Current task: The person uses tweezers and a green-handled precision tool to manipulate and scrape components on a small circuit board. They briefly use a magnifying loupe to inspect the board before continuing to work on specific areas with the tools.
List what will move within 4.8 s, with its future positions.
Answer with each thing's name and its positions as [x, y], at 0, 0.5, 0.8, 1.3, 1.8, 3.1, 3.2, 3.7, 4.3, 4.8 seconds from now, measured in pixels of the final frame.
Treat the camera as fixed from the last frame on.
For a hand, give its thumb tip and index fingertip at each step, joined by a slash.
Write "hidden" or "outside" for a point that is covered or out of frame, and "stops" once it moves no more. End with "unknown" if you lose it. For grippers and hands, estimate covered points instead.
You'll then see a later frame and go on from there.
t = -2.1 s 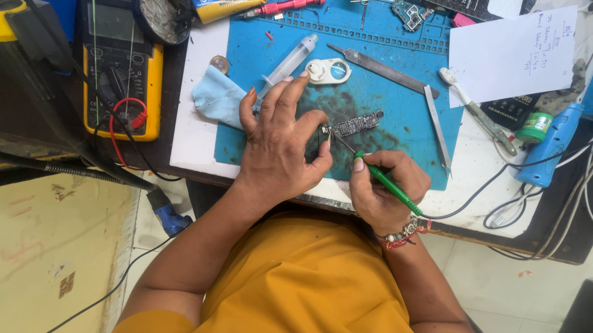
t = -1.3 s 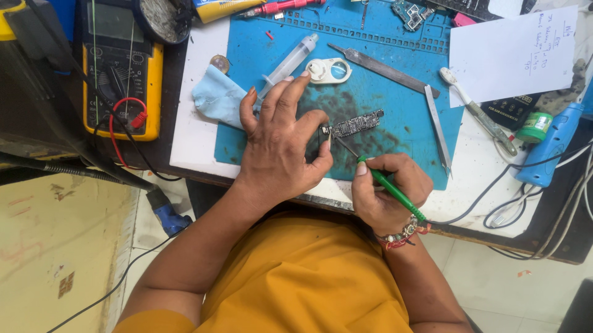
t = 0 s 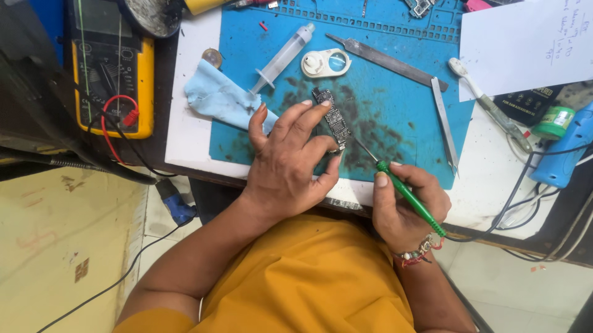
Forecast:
green-handled soldering iron: [399, 186] [393, 186] [392, 185] [392, 185] [416, 184] [394, 182] stops
right hand: [386, 172]/[398, 166] [378, 170]/[388, 167] [376, 169]/[386, 166] [375, 169]/[385, 167] [401, 169]/[408, 165] [377, 163]/[385, 164] stops

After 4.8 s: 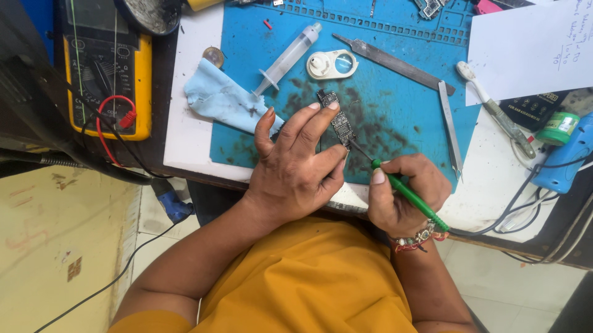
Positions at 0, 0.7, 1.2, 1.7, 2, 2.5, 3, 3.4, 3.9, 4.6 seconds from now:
green-handled soldering iron: [398, 186] [404, 183] [406, 183] [402, 184] [400, 185] [400, 184] [403, 183] [401, 183] [425, 177] [426, 176]
small black circuit board: [339, 122] [340, 123] [341, 123] [340, 123] [341, 122] [340, 122] [341, 122] [340, 123] [341, 121] [355, 123]
left hand: [344, 164]/[338, 156] [343, 163]/[338, 156] [344, 163]/[339, 156] [343, 163]/[338, 156] [344, 163]/[338, 156] [344, 165]/[338, 156] [344, 163]/[338, 156] [344, 163]/[338, 155] [342, 166]/[337, 145] [336, 162]/[326, 136]
right hand: [382, 166]/[390, 167] [385, 164]/[394, 164] [390, 163]/[397, 163] [383, 165]/[391, 165] [382, 165]/[391, 166] [382, 165]/[392, 165] [385, 163]/[392, 165] [383, 164]/[392, 164] [411, 159]/[419, 155] [412, 162]/[423, 154]

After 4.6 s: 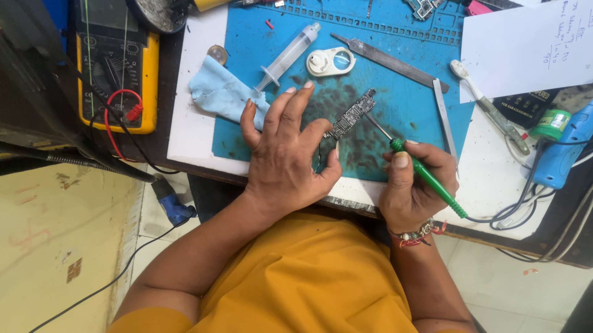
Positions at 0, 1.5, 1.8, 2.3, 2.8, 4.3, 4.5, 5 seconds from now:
green-handled soldering iron: [418, 166] [380, 181] stops
left hand: [333, 155]/[323, 130] [329, 158]/[327, 145] stops
right hand: [404, 153]/[414, 145] [367, 168]/[373, 166] [366, 169]/[373, 167] [366, 168]/[372, 166] [366, 168]/[371, 165] [370, 167]/[376, 165] [367, 168]/[372, 165] [364, 168]/[369, 164]

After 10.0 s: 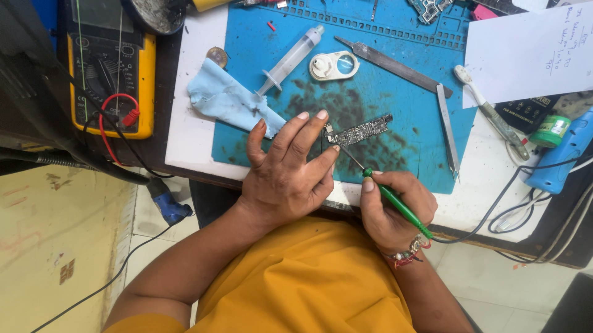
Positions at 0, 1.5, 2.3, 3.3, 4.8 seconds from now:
green-handled soldering iron: [385, 192] [387, 193] [405, 190] [406, 183] [414, 183]
small black circuit board: [359, 133] [359, 132] [359, 119] [353, 116] [355, 114]
left hand: [332, 169]/[332, 153] [332, 169]/[332, 152] [330, 160]/[324, 137] [341, 159]/[341, 144] [340, 160]/[338, 141]
right hand: [372, 177]/[378, 175] [376, 178]/[382, 177] [392, 180]/[400, 172] [390, 168]/[399, 168] [398, 167]/[406, 165]

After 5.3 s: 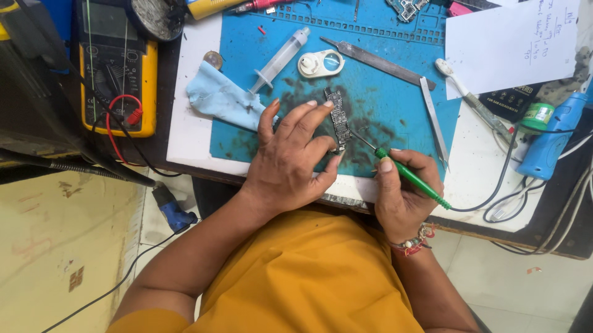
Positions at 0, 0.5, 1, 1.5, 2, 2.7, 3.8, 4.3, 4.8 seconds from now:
green-handled soldering iron: [401, 169] [402, 171] [398, 172] [401, 170] [400, 171] [403, 170] [398, 172] [414, 166] [413, 169]
small black circuit board: [338, 118] [337, 116] [339, 115] [338, 114] [339, 113] [339, 113] [339, 113] [341, 119] [358, 130]
left hand: [337, 162]/[328, 147] [335, 159]/[336, 131] [336, 159]/[336, 134] [337, 159]/[337, 133] [336, 158]/[336, 133] [337, 158]/[337, 133] [336, 158]/[336, 133] [338, 159]/[329, 136] [329, 154]/[329, 131]
right hand: [388, 161]/[396, 155] [390, 157]/[396, 155] [384, 157]/[391, 157] [387, 155]/[393, 155] [385, 155]/[393, 155] [388, 154]/[394, 154] [384, 156]/[391, 156] [402, 153]/[407, 149] [399, 158]/[405, 150]

